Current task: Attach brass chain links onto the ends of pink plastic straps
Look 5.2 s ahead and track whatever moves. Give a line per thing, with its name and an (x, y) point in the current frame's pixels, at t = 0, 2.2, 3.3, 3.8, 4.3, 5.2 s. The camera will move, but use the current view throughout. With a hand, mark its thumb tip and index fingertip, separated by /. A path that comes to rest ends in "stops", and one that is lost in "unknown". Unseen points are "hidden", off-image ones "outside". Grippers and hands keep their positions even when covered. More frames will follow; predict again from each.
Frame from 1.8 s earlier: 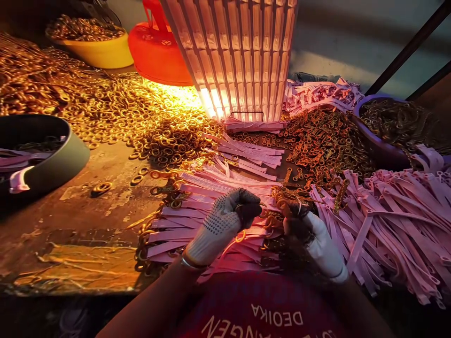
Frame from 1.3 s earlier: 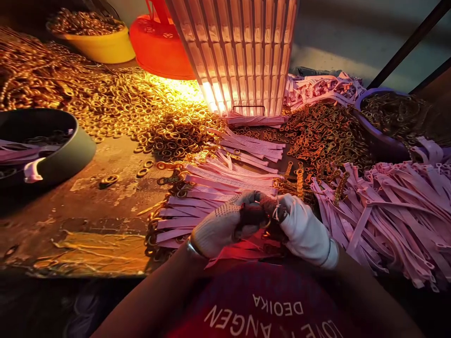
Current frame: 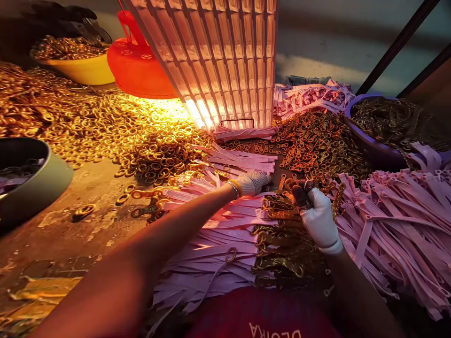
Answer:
brass chain link piece: hidden hidden (259, 259) (267, 208) (272, 241) (260, 217)
pink plastic strap: hidden hidden hidden hidden (232, 177) (221, 206)
right hand: (294, 193)/(289, 191) (299, 209)/(296, 207) (265, 230)/(258, 208) (273, 210)/(273, 218) (277, 206)/(271, 199) (267, 223)/(261, 215)

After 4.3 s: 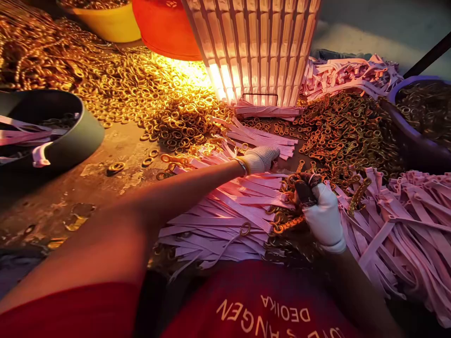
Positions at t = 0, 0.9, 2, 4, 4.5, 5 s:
brass chain link piece: (289, 223) (277, 198) hidden hidden hidden hidden
brass chain link piece: hidden hidden hidden (285, 212) (322, 182) (319, 182)
pink plastic strap: (250, 155) (238, 181) hidden hidden hidden hidden
left hand: (278, 162)/(276, 161) (268, 200)/(262, 208) (205, 201)/(212, 191) (283, 219)/(273, 225) unknown
right hand: (298, 190)/(292, 181) (284, 205)/(277, 196) (340, 188)/(341, 186) (288, 225)/(282, 206) (332, 172)/(321, 178) (338, 162)/(326, 163)

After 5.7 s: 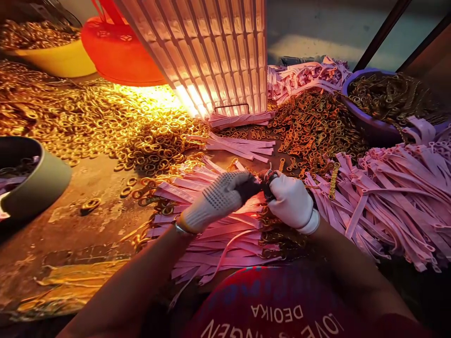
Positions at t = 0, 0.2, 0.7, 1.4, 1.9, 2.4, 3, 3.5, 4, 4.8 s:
brass chain link piece: (266, 185) (265, 187) (263, 196) hidden hidden hidden hidden hidden hidden hidden
brass chain link piece: hidden hidden hidden hidden (277, 176) (260, 197) (259, 204) (265, 188) (285, 169) (259, 185)
pink plastic strap: hidden hidden hidden hidden hidden hidden hidden hidden (238, 144) (227, 169)
left hand: (259, 187)/(252, 196) (257, 188)/(253, 199) (248, 193)/(252, 197) (220, 168)/(245, 187) (243, 212)/(245, 179) (250, 204)/(256, 187) (255, 212)/(259, 187) (261, 181)/(266, 177) unknown
right hand: (274, 191)/(270, 189) (277, 193)/(268, 188) (268, 200)/(268, 198) (340, 175)/(343, 173) (295, 182)/(286, 172) (268, 207)/(253, 185) (270, 220)/(247, 207) (268, 199)/(264, 199) (288, 174)/(285, 178) (267, 194)/(264, 193)

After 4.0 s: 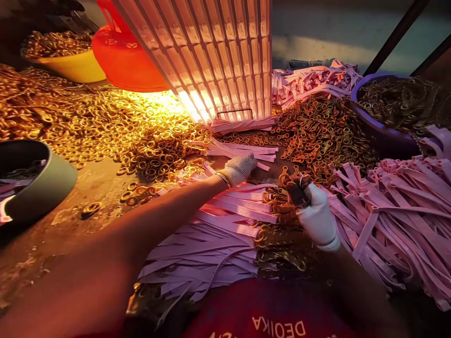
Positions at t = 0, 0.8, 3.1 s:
brass chain link piece: (286, 183) (258, 199) hidden
pink plastic strap: (236, 156) (222, 184) hidden
right hand: (289, 190)/(286, 193) (266, 210)/(263, 208) (417, 128)/(412, 130)

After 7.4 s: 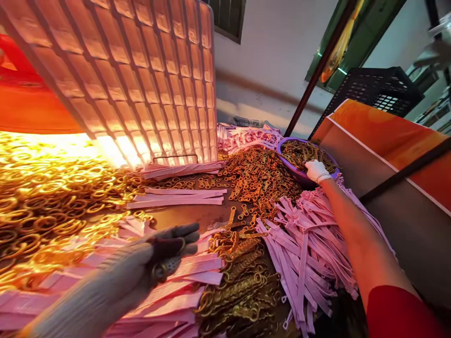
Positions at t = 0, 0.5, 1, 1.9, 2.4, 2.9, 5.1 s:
handful of brass rings: (165, 269) hidden hidden hidden hidden hidden (179, 261)
brass chain link piece: hidden (295, 164) (204, 252) (227, 236) (221, 230) (208, 241) hidden
pink plastic strap: hidden hidden hidden (184, 202) (175, 218) (167, 227) hidden
left hand: (178, 239)/(184, 229) (192, 246)/(203, 240) (189, 268)/(195, 227) (229, 206)/(225, 202) (205, 223)/(202, 230) (197, 253)/(193, 262) (181, 256)/(182, 232)
right hand: (305, 164)/(306, 165) (293, 158)/(288, 159) (204, 265)/(190, 254) (233, 239)/(232, 248) (230, 241)/(217, 233) (209, 249)/(211, 245) (257, 172)/(261, 187)

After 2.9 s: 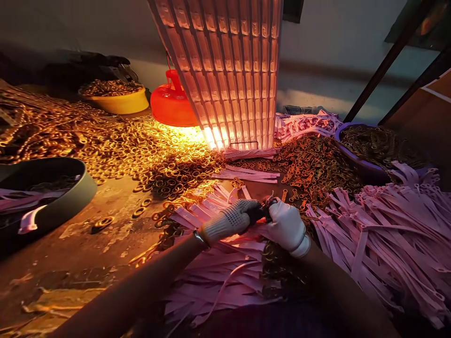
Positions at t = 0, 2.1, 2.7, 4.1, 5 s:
brass chain link piece: hidden (314, 170) (262, 208) (269, 209) (265, 218)
left hand: (261, 214)/(258, 220) (250, 213)/(250, 197) (251, 207)/(246, 195) (259, 218)/(261, 210) (258, 224)/(264, 209)
right hand: (268, 215)/(268, 212) (313, 157)/(314, 172) (257, 217)/(254, 204) (267, 213)/(269, 205) (272, 225)/(264, 212)

